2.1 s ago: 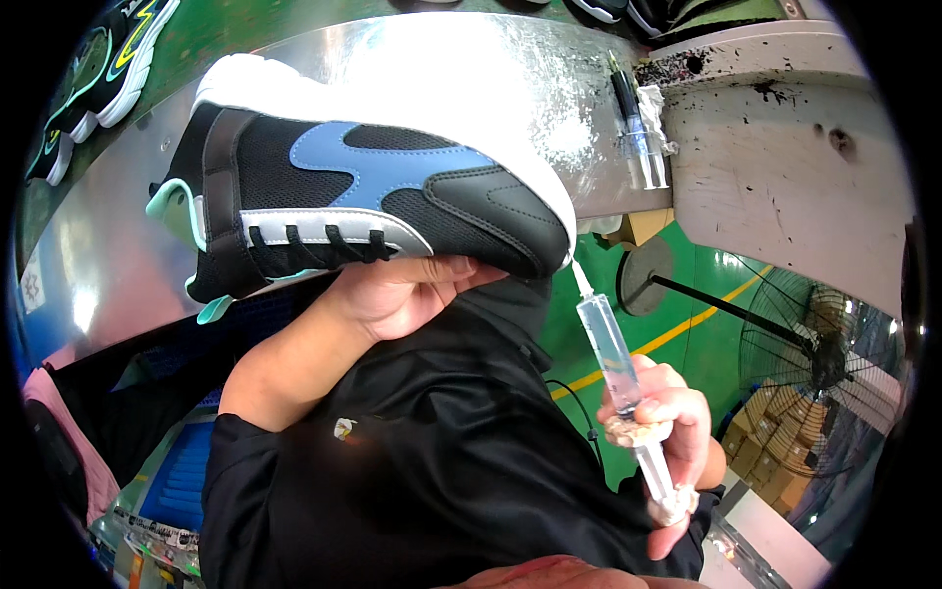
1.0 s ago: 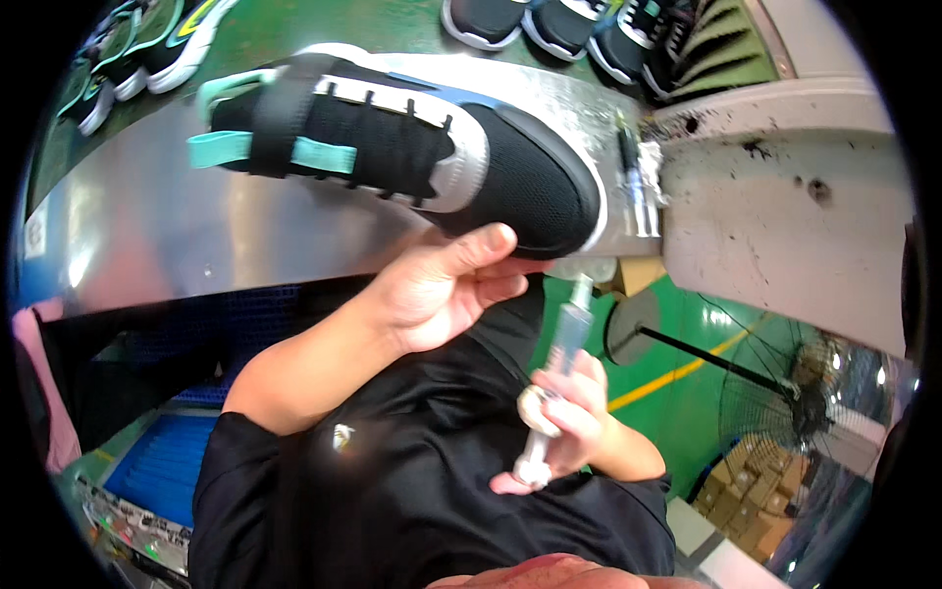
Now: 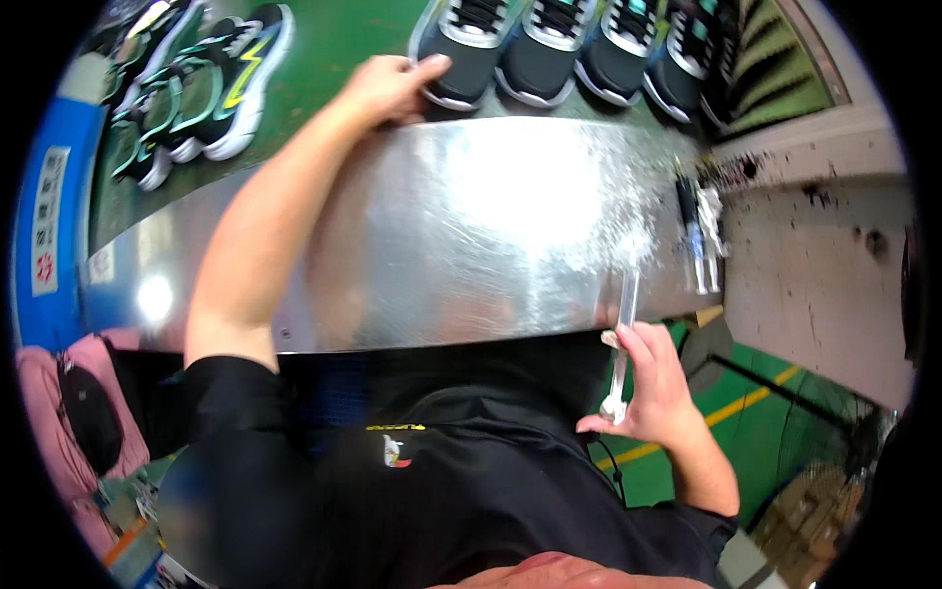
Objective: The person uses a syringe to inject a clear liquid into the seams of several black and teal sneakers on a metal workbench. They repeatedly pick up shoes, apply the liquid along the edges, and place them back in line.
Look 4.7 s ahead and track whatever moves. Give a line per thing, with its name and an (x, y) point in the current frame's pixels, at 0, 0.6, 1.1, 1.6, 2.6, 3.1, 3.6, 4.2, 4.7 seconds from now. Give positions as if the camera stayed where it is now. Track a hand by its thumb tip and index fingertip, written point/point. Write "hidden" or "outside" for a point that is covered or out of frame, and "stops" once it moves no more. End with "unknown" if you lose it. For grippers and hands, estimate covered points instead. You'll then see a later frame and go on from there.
clear syringe with padded plunger: (624, 331) (644, 332) (633, 337) (654, 351) (626, 311) (452, 382) (452, 344) (457, 311) (481, 287)
black and teal sneaker: (243, 81) (242, 79) (238, 107) (340, 242) (276, 281) (224, 314) (227, 315) (260, 282) (256, 265)
left hand: (442, 64)/(426, 84) (218, 129)/(197, 114) (188, 151)/(188, 138) (265, 264)/(243, 199) (264, 243)/(263, 125) (234, 317)/(275, 145) (231, 308)/(274, 144) (260, 256)/(257, 130) (236, 231)/(260, 127)
right hand: (583, 424)/(622, 329) (653, 403)/(638, 337) (629, 417)/(628, 342) (622, 449)/(658, 339) (826, 535)/(699, 266) unknown

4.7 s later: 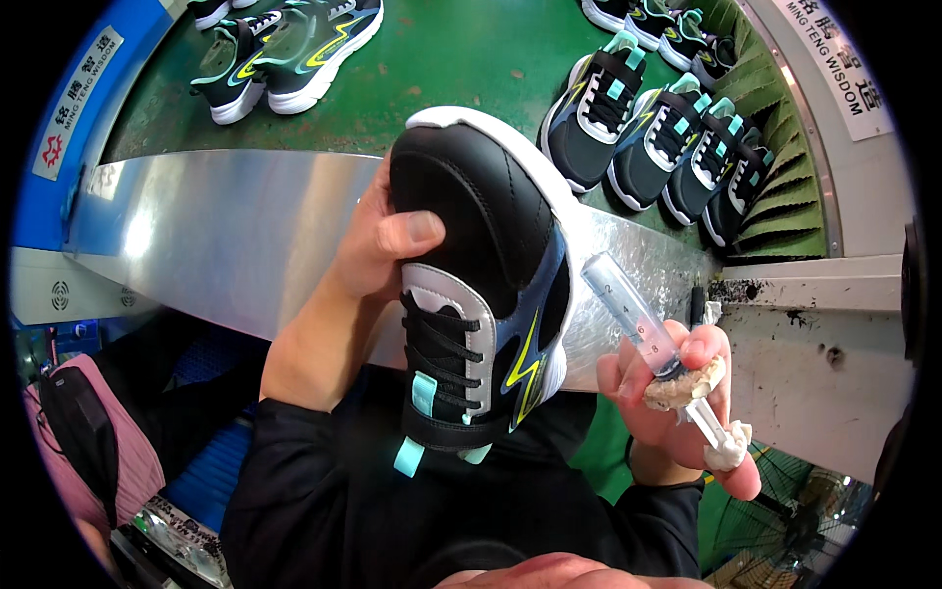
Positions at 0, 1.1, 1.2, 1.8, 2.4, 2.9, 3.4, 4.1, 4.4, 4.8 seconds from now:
clear syringe with padded plunger: (655, 349) (616, 375) (614, 376) (600, 416) (590, 431) (586, 417) (556, 402) (553, 403) (550, 417) (542, 426)
black and teal sneaker: (478, 280) (466, 270) (468, 273) (449, 286) (432, 296) (394, 290) (354, 299) (407, 332) (402, 328) (413, 329)
left hand: (428, 229)/(455, 135) (374, 159)/(440, 147) (377, 155)/(444, 145) (379, 116)/(422, 112) (383, 104)/(416, 112) (320, 163)/(346, 175) (239, 312)/(253, 279) (354, 445)/(369, 385) (356, 456)/(382, 400) (387, 460)/(419, 410)
right hand: (758, 500)/(690, 346) (714, 489)/(645, 372) (713, 490)/(642, 373) (683, 511)/(623, 411) (665, 512)/(612, 430) (645, 513)/(603, 412) (576, 505)/(564, 401) (567, 514)/(561, 405) (568, 524)/(557, 416) (567, 540)/(551, 432)

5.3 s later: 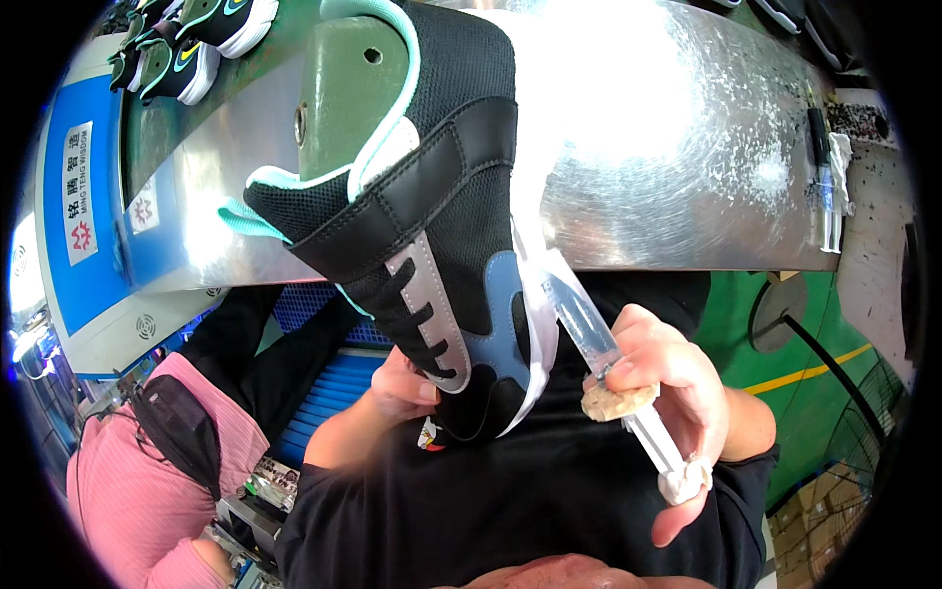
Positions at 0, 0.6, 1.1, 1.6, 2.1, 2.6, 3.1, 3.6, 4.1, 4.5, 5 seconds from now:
clear syringe with padded plunger: (606, 364) (641, 435) (709, 495) (753, 500) (731, 462) (710, 431) (728, 430) (763, 227) (758, 183) stops
black and teal sneaker: (419, 214) (433, 242) (496, 249) (606, 244) (662, 220) (645, 173) (630, 144) (404, 176) outside outside outside
black and teal sneaker: (233, 21) (233, 21) (233, 21) (233, 21) (233, 21) (233, 21) (233, 21) (233, 21) (233, 21) (233, 21) outside
left hand: (424, 398)/(470, 316) (447, 394)/(484, 334) (536, 376)/(584, 337) (629, 324)/(680, 283) (683, 283)/(711, 256) (700, 255)/(739, 234) (716, 240)/(745, 226) (378, 335)/(400, 239) outside (242, 26)/(221, 40) outside
right hand: (648, 548)/(609, 382) (704, 582)/(645, 448) outside/(709, 527) outside/(755, 533) (637, 573)/(718, 490) (621, 504)/(694, 451) (628, 509)/(711, 458) (673, 316)/(775, 215) (670, 275)/(769, 169) stops

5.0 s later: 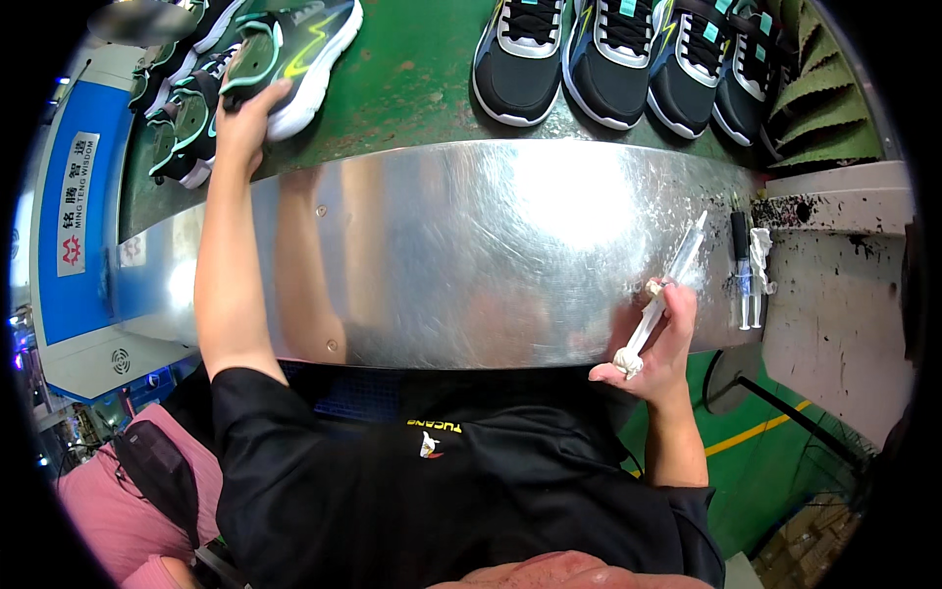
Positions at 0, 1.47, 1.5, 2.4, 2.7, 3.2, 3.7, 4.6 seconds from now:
clear syringe with padded plunger: (662, 294) (701, 382) (705, 389) (512, 522) (516, 515) (588, 435) (594, 387) (585, 396)
black and teal sneaker: (294, 62) (378, 296) (378, 293) (318, 371) (307, 359) (334, 328) (339, 300) (369, 278)
left hand: (287, 83)/(263, 59) (288, 193)/(332, 108) (293, 201)/(336, 113) (295, 393)/(322, 193) (288, 373)/(313, 179) (311, 295)/(309, 147) (269, 248)/(315, 154) (256, 183)/(315, 140)
right hand: (586, 375)/(666, 286) (766, 543)/(727, 351) (779, 547)/(737, 359) unknown

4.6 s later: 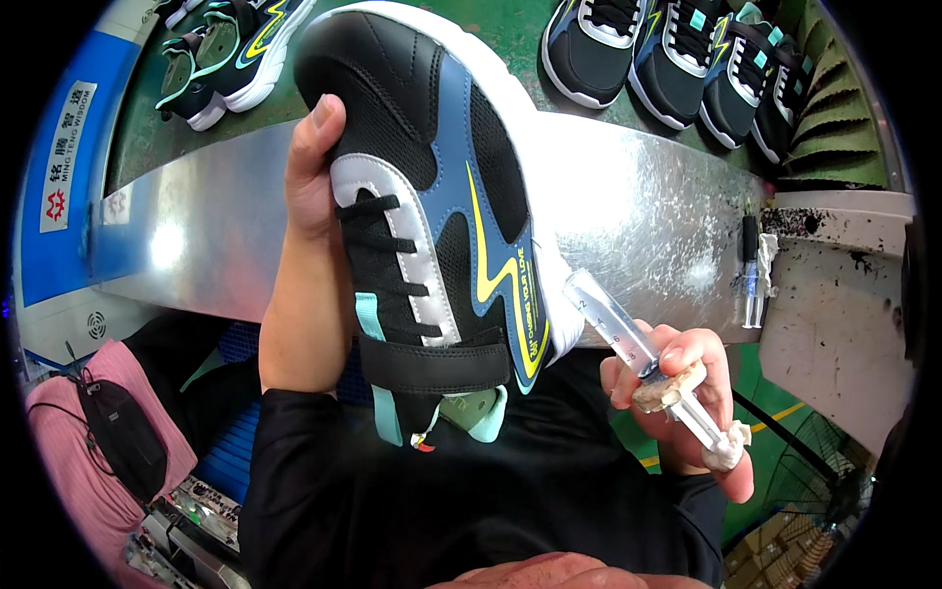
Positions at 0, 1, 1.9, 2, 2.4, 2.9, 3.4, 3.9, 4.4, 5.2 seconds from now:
clear syringe with padded plunger: (648, 365) (624, 407) (576, 376) (573, 377) (577, 374) (567, 393) (565, 427) (629, 503) (685, 511) (650, 473)
black and teal sneaker: (439, 221) (484, 271) (388, 272) (396, 279) (432, 293) (421, 295) (418, 299) (461, 319) (545, 314) (583, 278)
left hand: (298, 103)/(377, 67) (323, 68)/(366, 67) (255, 316)/(255, 274) (261, 341)/(277, 297) (363, 429)/(381, 354) (390, 446)/(418, 376) (411, 448)/(460, 389) (479, 436)/(521, 404) (578, 393)/(609, 361) (626, 347)/(658, 325)
right hand: (748, 507)/(671, 357) (700, 505)/(643, 409) (599, 498)/(581, 376) (595, 499)/(580, 376) (597, 504)/(584, 372) (598, 530)/(575, 402) (617, 554)/(570, 436) outside/(634, 523) outside/(689, 531) (577, 542)/(634, 486)

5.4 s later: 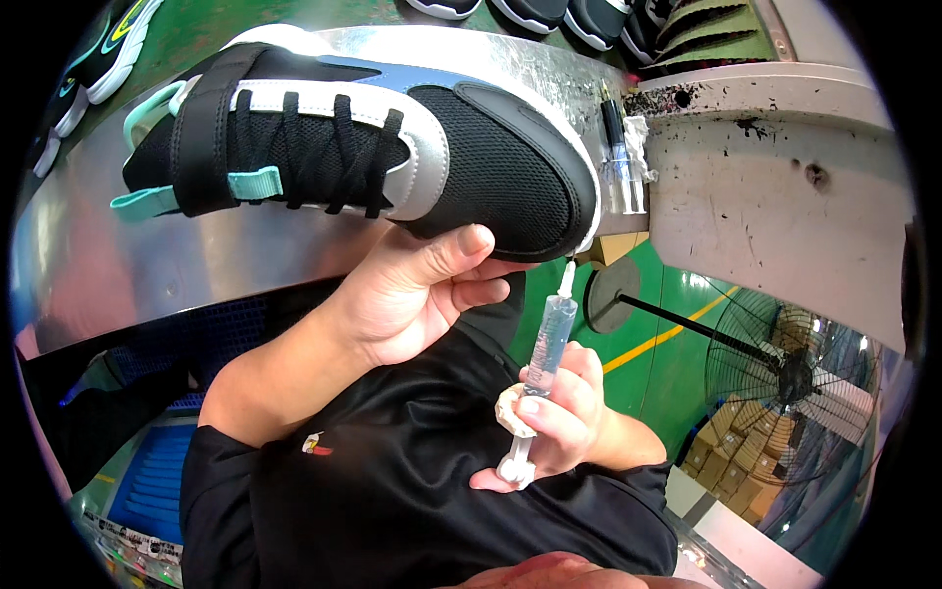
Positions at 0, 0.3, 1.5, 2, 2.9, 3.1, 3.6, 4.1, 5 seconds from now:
clear syringe with padded plunger: (539, 380) (534, 372) (523, 176) (524, 172) (560, 231) (568, 235) (606, 212) (679, 55) outside
black and teal sneaker: (368, 144) (370, 136) outside outside stops
black and teal sneaker: hidden hidden (142, 8) (152, 4) (236, 128) (240, 126) (246, 82) (121, 150) (92, 166)
left hand: (463, 225)/(508, 202) (467, 215)/(515, 200) outside unknown
right hand: (483, 474)/(522, 397) (480, 467)/(521, 392) (465, 243)/(525, 151) (466, 251)/(527, 152) (524, 327)/(567, 211) (552, 327)/(583, 214) (694, 364)/(612, 175) unknown

